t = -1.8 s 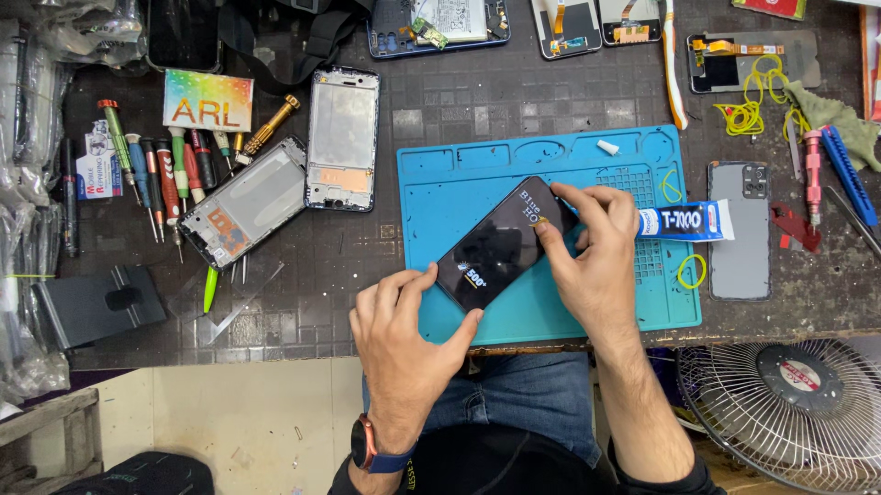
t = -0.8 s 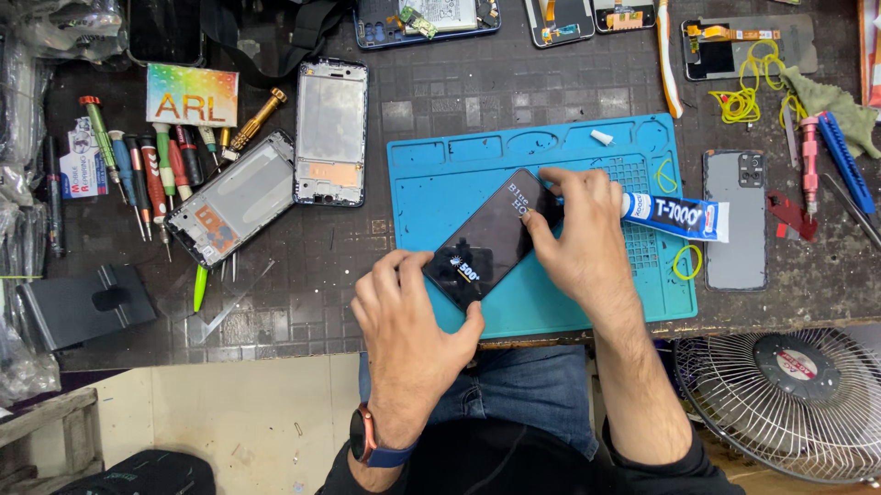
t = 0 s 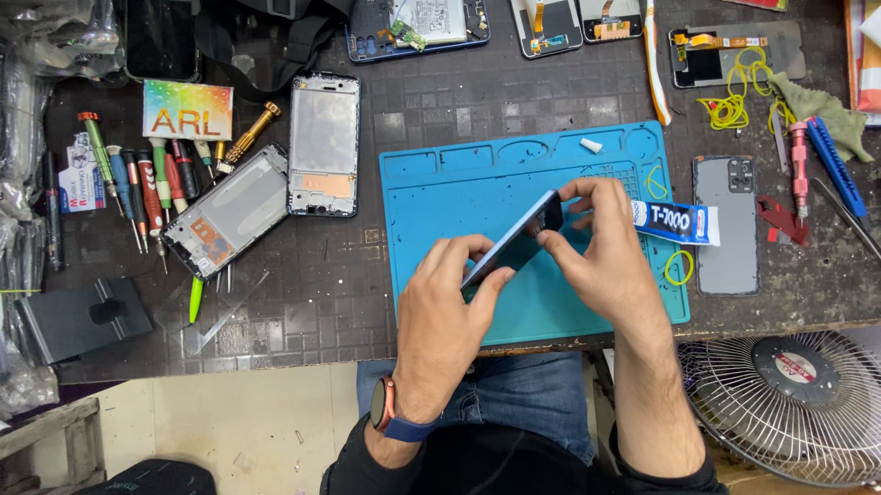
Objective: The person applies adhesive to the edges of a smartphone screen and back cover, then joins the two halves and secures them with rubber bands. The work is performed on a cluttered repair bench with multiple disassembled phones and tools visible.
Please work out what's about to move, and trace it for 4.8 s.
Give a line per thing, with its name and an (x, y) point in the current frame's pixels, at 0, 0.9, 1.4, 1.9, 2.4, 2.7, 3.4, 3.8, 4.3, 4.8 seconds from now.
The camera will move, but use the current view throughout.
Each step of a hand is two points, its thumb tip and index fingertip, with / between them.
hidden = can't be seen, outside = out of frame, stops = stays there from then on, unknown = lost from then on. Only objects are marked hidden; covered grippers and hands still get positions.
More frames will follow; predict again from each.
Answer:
smartphone with open back: (509, 245) (542, 275) (558, 309) (544, 342) (541, 335) (547, 314) (529, 309) (498, 288) stops
gray phone back cover: (725, 226) (725, 226) (725, 226) (725, 226) (725, 226) (725, 226) (725, 226) (738, 239) (802, 270) (494, 353)
left hand: (508, 275)/(486, 254) (510, 293)/(503, 273) (515, 325)/(510, 307) (516, 345)/(505, 325) (514, 344)/(506, 319) (512, 325)/(513, 309) (500, 343)/(524, 325) (506, 347)/(523, 323) (503, 346)/(525, 312) (539, 393)/(520, 299)
right hand: (541, 235)/(565, 193) (594, 263)/(593, 243) (616, 297)/(627, 275) (632, 357)/(629, 326) (621, 331)/(617, 305) (603, 314)/(617, 296) (699, 296)/(751, 280) (692, 290)/(773, 276) (752, 327)/(752, 321) (541, 388)/(536, 365)

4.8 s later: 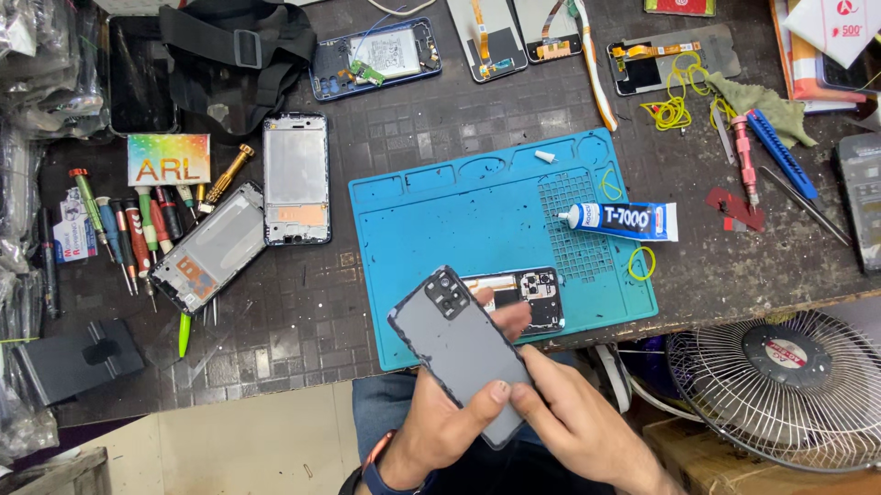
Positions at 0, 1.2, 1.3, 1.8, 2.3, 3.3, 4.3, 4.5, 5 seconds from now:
blue and white T-7000 glue tube: (621, 219) (611, 332) (585, 358) (509, 391) (497, 399) (510, 383) (540, 364) (547, 354) (549, 351)
left hand: (501, 384)/(482, 300) (448, 300)/(524, 343) (452, 297)/(521, 334) (463, 294)/(520, 329) (463, 298)/(516, 331) (470, 302)/(519, 359) (472, 309)/(515, 379) stops
right hand: (516, 386)/(514, 366) (630, 322)/(602, 300) (607, 355)/(574, 328) (523, 384)/(504, 366) (517, 407)/(495, 389) (536, 390)/(517, 368) (570, 360)/(560, 339) (577, 352)/(566, 334) (581, 347)/(574, 329)

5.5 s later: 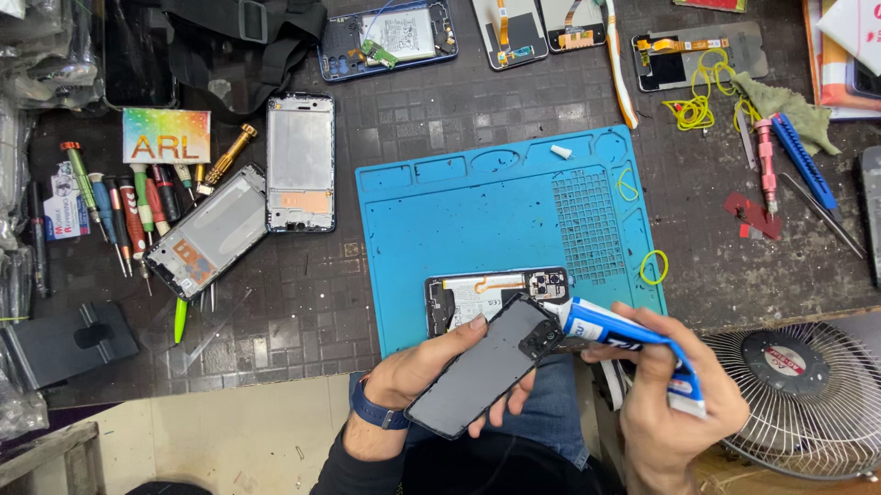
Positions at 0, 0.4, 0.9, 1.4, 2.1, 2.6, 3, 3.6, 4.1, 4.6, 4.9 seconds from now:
gray phone back cover: (485, 367) (456, 302) (453, 292) (457, 280) (432, 284) (425, 300) (427, 304) (430, 309) (474, 300) (492, 309) (497, 317)
blue and white T-7000 glue tube: (630, 337) (665, 353) (639, 364) (578, 404) (571, 433) (578, 436) (582, 441) (608, 420) (605, 460) (583, 453) (579, 462)
left hand: (478, 312)/(528, 379) (398, 266)/(500, 269) (384, 261)/(496, 246) (387, 265)/(500, 233) (353, 284)/(463, 232) (344, 318)/(456, 246) (349, 310)/(461, 251) (350, 318)/(465, 259) (426, 238)/(528, 269) (459, 240)/(545, 275) (478, 246)/(556, 296)
right hand: (650, 336)/(644, 313) (720, 344)/(648, 325) (701, 353)/(633, 346) (623, 408)/(575, 378) (606, 441)/(580, 406) (602, 455)/(594, 419) (603, 441)/(605, 417) (604, 425)/(617, 412) (625, 470)/(634, 442) (586, 448)/(591, 442) (586, 455)/(589, 449)

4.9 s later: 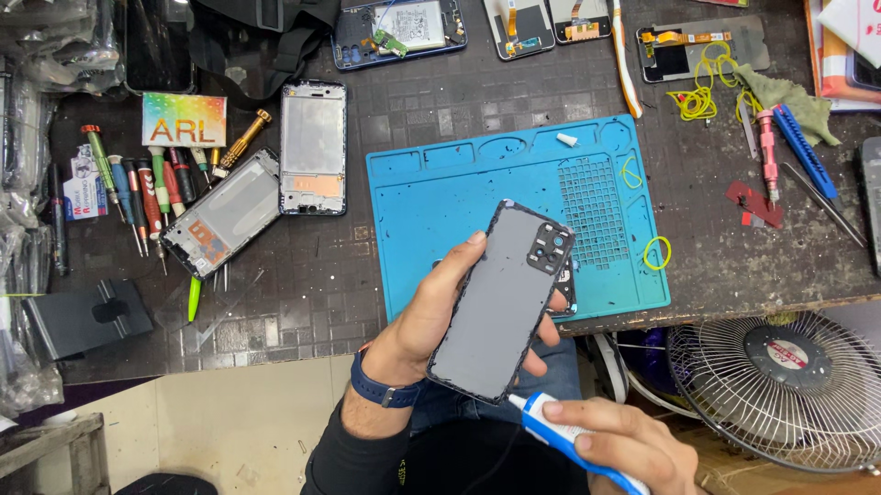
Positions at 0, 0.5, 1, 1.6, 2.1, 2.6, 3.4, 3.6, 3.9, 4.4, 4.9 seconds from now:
gray phone back cover: (500, 300) (497, 296) (493, 290) (493, 290) (496, 293) (497, 297) (485, 295) (495, 297) (493, 300) (475, 299) (493, 303)
blue and white T-7000 glue tube: (581, 444) (667, 437) (585, 368) (625, 351) (585, 336) (726, 307) (572, 326) (569, 326) (572, 328) (655, 310) (571, 326)
left hand: (481, 230)/(557, 280) (460, 238)/(548, 285) (440, 274)/(526, 252) (446, 282)/(527, 255) (460, 294)/(527, 262) (458, 297)/(530, 267) (446, 297)/(511, 250) (461, 305)/(527, 263) (452, 303)/(521, 258) (425, 296)/(501, 249) (460, 317)/(521, 266)
right hand: (588, 438)/(590, 430) (692, 441)/(674, 406) (528, 345)/(545, 324) (565, 325)/(578, 302) (547, 326)/(575, 302) (737, 281)/(754, 272) (531, 323)/(533, 301) (532, 325)/(536, 300) (536, 325)/(541, 306) (605, 289)/(602, 288) (534, 326)/(535, 308)

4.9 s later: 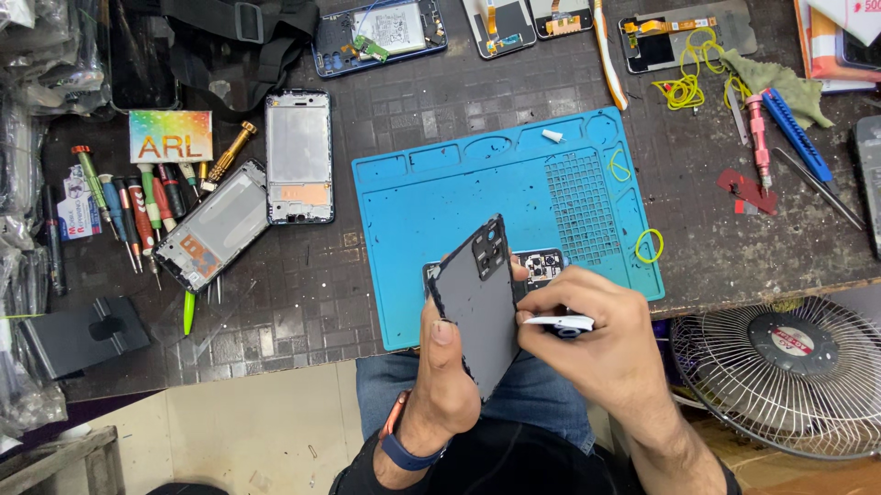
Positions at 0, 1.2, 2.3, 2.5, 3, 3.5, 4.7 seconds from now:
gray phone back cover: (479, 305) (437, 311) (476, 331) (479, 331) (474, 326) (479, 333) (497, 352)
blue and white T-7000 glue tube: (562, 325) (760, 266) (731, 283) (676, 321) (607, 417) (597, 417) (612, 417)
left hand: (443, 322)/(508, 267) (370, 292)/(464, 251) (420, 279)/(511, 265) (429, 278)/(514, 266) (427, 270)/(519, 270) (440, 277)/(531, 297) (463, 296)/(541, 315)
right hand: (524, 326)/(524, 307) (746, 205)/(738, 232) (779, 265)/(724, 232) (691, 314)/(662, 278) (609, 406)/(601, 395) (588, 403)/(593, 391) (628, 403)/(622, 399)

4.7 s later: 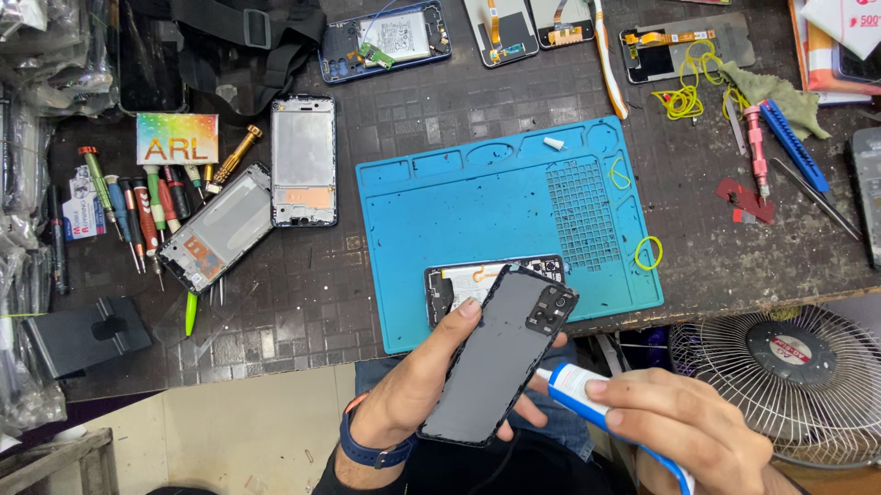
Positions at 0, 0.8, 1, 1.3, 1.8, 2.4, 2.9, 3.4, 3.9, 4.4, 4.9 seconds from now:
blue and white T-7000 glue tube: (613, 419) (644, 393) (644, 389) (656, 368) (716, 372) (640, 356) (647, 353) (648, 351) (651, 347) stops
left hand: (464, 299)/(542, 319) (473, 303)/(551, 341) (475, 304)/(550, 339) (475, 303)/(551, 339) (479, 308)/(554, 340) (495, 317)/(562, 348) (496, 319)/(560, 347) (492, 321)/(553, 344) (491, 318)/(547, 340) (485, 316)/(546, 331) (484, 316)/(544, 332)
right hand: (628, 406)/(622, 401) (658, 387)/(656, 377) (658, 379)/(655, 372) (666, 358)/(672, 354) (743, 366)/(748, 352) (668, 358)/(666, 343) (680, 357)/(674, 348) (686, 351)/(677, 345) (686, 348)/(681, 344) (677, 342)/(675, 338) (680, 339)/(676, 334)

